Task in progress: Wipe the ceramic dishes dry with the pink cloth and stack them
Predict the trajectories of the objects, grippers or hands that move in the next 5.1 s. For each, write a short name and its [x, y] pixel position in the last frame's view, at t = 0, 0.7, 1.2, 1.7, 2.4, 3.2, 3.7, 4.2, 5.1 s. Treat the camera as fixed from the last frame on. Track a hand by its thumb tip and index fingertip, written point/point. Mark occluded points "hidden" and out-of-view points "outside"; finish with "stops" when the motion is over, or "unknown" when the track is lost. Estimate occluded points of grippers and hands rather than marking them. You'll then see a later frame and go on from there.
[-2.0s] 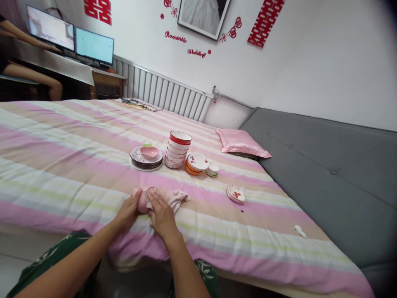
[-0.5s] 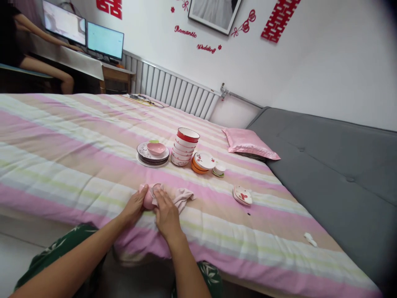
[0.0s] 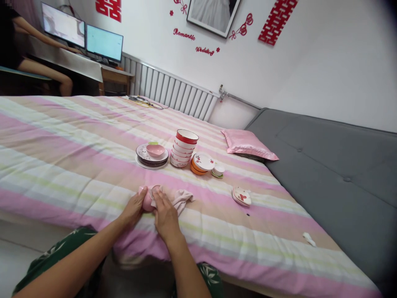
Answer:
pink bowl with green leaf handle: [149, 199] [150, 200] [147, 200] [148, 200] [151, 199] [164, 190] [156, 193] [171, 190] [165, 192]
pink cloth: [177, 199] [178, 200] [176, 200] [174, 200] [176, 199] [174, 187] [173, 188] [177, 197] [175, 182]
left hand: [151, 188]/[157, 188] [150, 187]/[156, 189] [147, 188]/[156, 189] [147, 189]/[156, 188] [153, 186]/[162, 188] [167, 200]/[168, 186] [160, 198]/[165, 191] [169, 199]/[171, 199] [168, 198]/[165, 201]
right hand: [157, 210]/[153, 191] [157, 210]/[153, 191] [158, 211]/[151, 192] [158, 213]/[151, 192] [164, 210]/[159, 189] [178, 185]/[176, 177] [158, 197]/[154, 185] [179, 184]/[178, 175] [167, 191]/[168, 177]

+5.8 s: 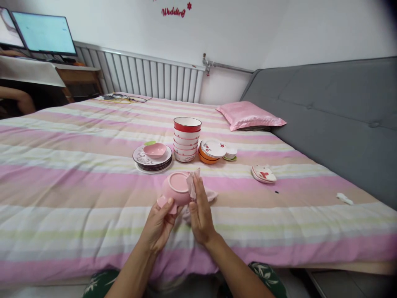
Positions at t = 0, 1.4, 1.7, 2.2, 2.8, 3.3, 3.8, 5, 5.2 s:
pink bowl with green leaf handle: [177, 190] [183, 208] [182, 209] [177, 204] [167, 188] [178, 199] [192, 201] [166, 195] [161, 193]
pink cloth: [195, 196] [188, 199] [190, 200] [192, 199] [188, 198] [195, 193] [200, 199] [207, 199] [206, 201]
left hand: [175, 198]/[173, 197] [190, 215]/[185, 220] [188, 213]/[187, 215] [169, 198]/[176, 201] [161, 193]/[166, 190] [190, 208]/[185, 204] [196, 216]/[194, 216] [151, 189]/[158, 189] [145, 190]/[152, 187]
right hand: [192, 203]/[196, 180] [193, 216]/[182, 190] [196, 197]/[191, 183] [198, 193]/[192, 180] [185, 205]/[188, 187] [182, 208]/[178, 192] [202, 198]/[194, 183] [203, 196]/[211, 185] [203, 201]/[203, 191]

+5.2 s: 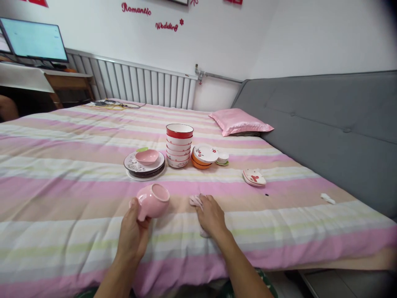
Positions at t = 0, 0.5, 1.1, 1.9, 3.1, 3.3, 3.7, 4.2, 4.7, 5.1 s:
pink bowl with green leaf handle: [153, 201] [140, 194] [156, 199] [178, 204] [177, 205] [176, 203] [172, 207] [171, 206] [166, 211] [171, 214]
pink cloth: [198, 207] [175, 198] [194, 206] [189, 204] [173, 193] [169, 193] [168, 194] [172, 196] [167, 199] [167, 197]
left hand: [136, 198]/[143, 195] [107, 198]/[122, 194] [149, 200]/[153, 210] [183, 212]/[182, 212] [171, 218]/[174, 216] [174, 214]/[178, 214] [172, 209]/[175, 208] [173, 216]/[173, 209] [171, 214]/[171, 213] [173, 223]/[175, 215]
right hand: [196, 207]/[196, 197] [187, 186]/[189, 179] [217, 196]/[217, 196] [197, 196]/[195, 198] [188, 202]/[187, 186] [186, 204]/[183, 188] [184, 209]/[180, 190] [187, 209]/[179, 192] [181, 214]/[170, 201] [185, 211]/[175, 196]

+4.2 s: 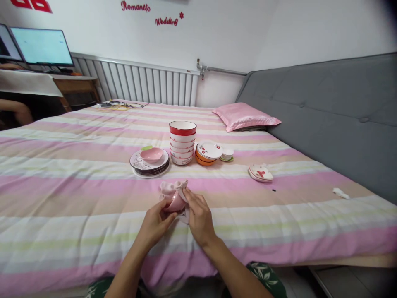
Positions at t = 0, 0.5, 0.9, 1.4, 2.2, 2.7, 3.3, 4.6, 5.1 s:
pink bowl with green leaf handle: [176, 202] [171, 206] [175, 209] [177, 203] [181, 203] [179, 203] [181, 209] [196, 192] [175, 202]
pink cloth: [177, 192] [171, 195] [172, 193] [174, 193] [173, 192] [175, 193] [173, 196] [179, 200] [197, 201]
left hand: [178, 211]/[178, 205] [176, 209]/[176, 208] [178, 219]/[180, 211] [176, 210]/[178, 215] [179, 221]/[180, 228] [178, 214]/[181, 217] [180, 218]/[181, 225] [179, 207]/[174, 192] [168, 203]/[167, 197]
right hand: [191, 204]/[183, 188] [185, 209]/[174, 197] [189, 207]/[179, 192] [190, 205]/[181, 190] [197, 201]/[186, 186] [193, 203]/[184, 188] [193, 203]/[183, 190] [201, 199]/[200, 192] [189, 203]/[189, 191]

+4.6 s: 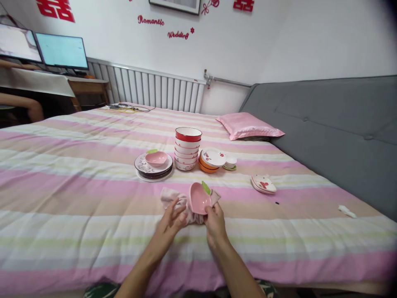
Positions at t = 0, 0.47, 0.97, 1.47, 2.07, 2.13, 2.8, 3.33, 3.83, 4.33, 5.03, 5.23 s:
pink bowl with green leaf handle: [200, 199] [179, 208] [178, 208] [183, 207] [183, 211] [184, 211] [180, 214] [170, 213] [173, 214] [171, 212] [175, 221] [178, 226]
pink cloth: [183, 205] [201, 208] [203, 207] [192, 204] [179, 200] [179, 200] [181, 199] [204, 204] [199, 210] [186, 205] [180, 203] [180, 201]
left hand: [183, 213]/[178, 198] [172, 208]/[171, 202] [167, 208]/[168, 196] [166, 214]/[176, 198] [168, 216]/[181, 201] [168, 217]/[181, 201] [172, 216]/[175, 205] [171, 205]/[170, 203] [177, 207]/[174, 209] [177, 206]/[178, 209] [179, 209]/[178, 203] [180, 212]/[179, 206]
right hand: [205, 206]/[203, 199] [193, 210]/[193, 197] [214, 198]/[200, 193] unknown

